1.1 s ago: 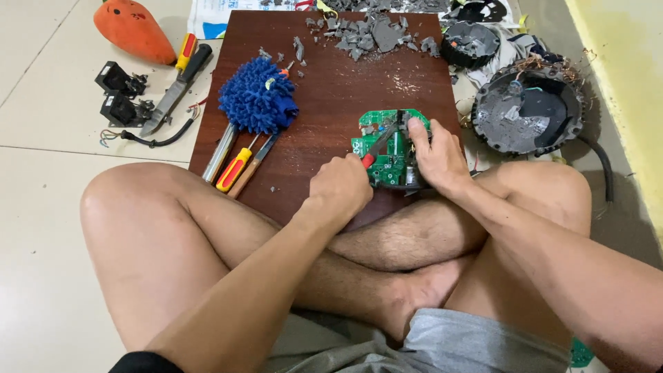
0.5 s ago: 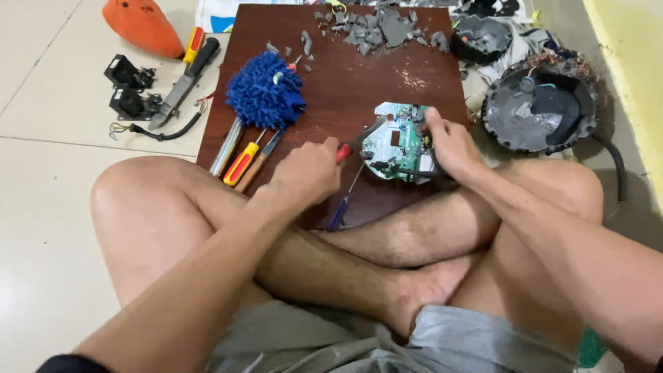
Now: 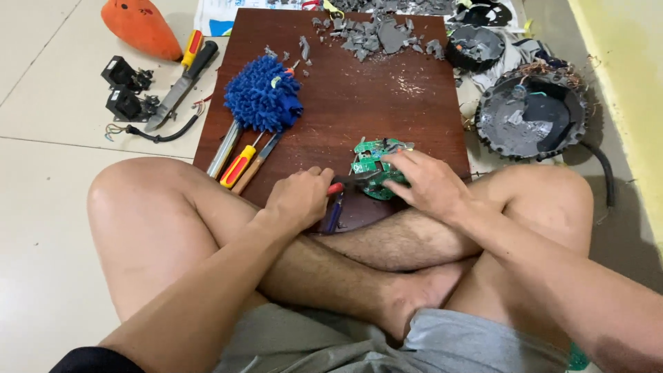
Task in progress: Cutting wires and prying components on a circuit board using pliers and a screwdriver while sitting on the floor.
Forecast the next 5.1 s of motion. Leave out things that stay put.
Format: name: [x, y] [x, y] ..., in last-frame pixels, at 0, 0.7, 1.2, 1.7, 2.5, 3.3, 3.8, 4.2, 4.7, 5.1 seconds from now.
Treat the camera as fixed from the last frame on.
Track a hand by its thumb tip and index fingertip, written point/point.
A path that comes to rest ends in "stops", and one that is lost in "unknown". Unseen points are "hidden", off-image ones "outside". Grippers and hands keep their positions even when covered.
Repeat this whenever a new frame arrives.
red-handled pliers: [338, 188] [342, 186] [337, 183] [333, 179] [329, 187] [330, 188] [328, 174] [340, 170] [341, 167] [334, 182]
green circuit board: [381, 168] [387, 170] [392, 172] [392, 172] [386, 175] [383, 176] [384, 172] [380, 182] stops
left hand: [320, 195]/[322, 184] [332, 196]/[330, 187] [332, 193]/[322, 192] [319, 184]/[315, 179] [309, 192]/[309, 186] [310, 194]/[311, 188] [309, 173]/[309, 170] [328, 165]/[324, 152] [336, 173]/[327, 162] [341, 191]/[330, 187]
right hand: [389, 185]/[385, 158] [397, 169]/[395, 162] [613, 89]/[606, 88] [498, 116]/[491, 111] [386, 163]/[386, 151] [382, 159]/[389, 157] [415, 165]/[422, 154] [408, 173]/[403, 160] [407, 173]/[401, 161] [406, 178]/[401, 162]

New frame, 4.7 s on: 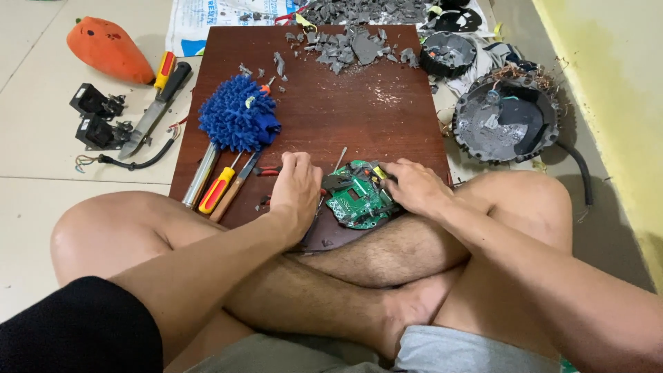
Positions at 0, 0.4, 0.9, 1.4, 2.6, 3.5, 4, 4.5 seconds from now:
red-handled pliers: [319, 180] [312, 196] [335, 211] [326, 180] [347, 208] [325, 190] [319, 191] [306, 194]
left hand: [314, 187]/[304, 176] [321, 205]/[310, 202] [344, 215]/[347, 215] [314, 177]/[301, 174] [356, 200]/[361, 208] [314, 203]/[299, 210] [314, 201]/[294, 194] [301, 197]/[289, 195]

